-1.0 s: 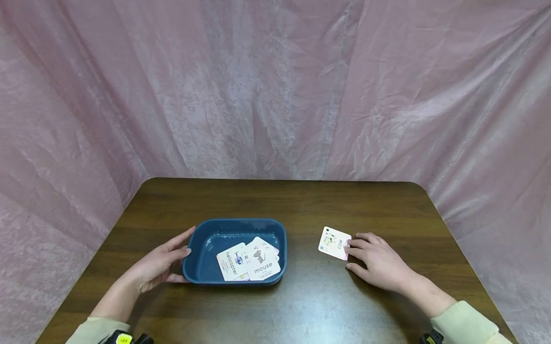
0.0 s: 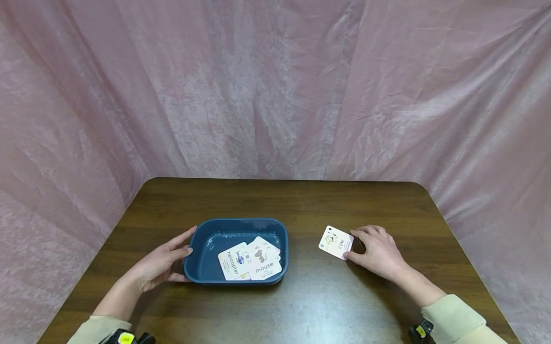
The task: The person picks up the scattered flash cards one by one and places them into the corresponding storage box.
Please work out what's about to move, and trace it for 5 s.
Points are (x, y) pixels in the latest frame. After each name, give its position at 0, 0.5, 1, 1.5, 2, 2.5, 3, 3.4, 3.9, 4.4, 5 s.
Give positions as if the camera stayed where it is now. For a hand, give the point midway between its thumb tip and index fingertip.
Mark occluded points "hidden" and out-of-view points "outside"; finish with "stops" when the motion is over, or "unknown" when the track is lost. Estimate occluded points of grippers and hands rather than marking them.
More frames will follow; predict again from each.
cow flash card: (337, 243) (336, 242) (336, 242) (337, 242) (337, 237) (339, 234) (339, 233) (340, 233) (341, 228) (343, 226) (344, 219)
right hand: (345, 242) (343, 243) (343, 245) (347, 242) (348, 232) (350, 228) (350, 227) (351, 225) (354, 222) (356, 220) (358, 214)

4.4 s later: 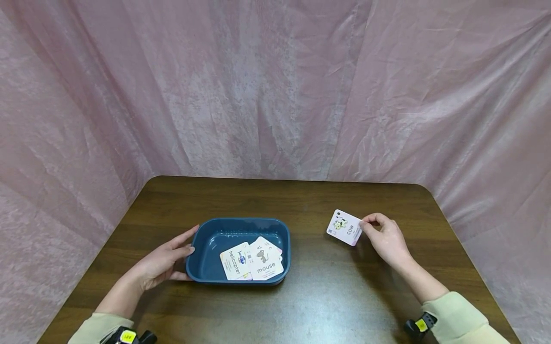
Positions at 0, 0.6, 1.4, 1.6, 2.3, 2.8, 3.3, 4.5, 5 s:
cow flash card: (345, 227) (346, 221) (339, 218) (335, 216) (323, 213) (310, 211) (299, 212) (271, 224) (263, 231)
right hand: (358, 222) (361, 216) (353, 211) (350, 209) (338, 207) (325, 205) (313, 205) (283, 216) (273, 220)

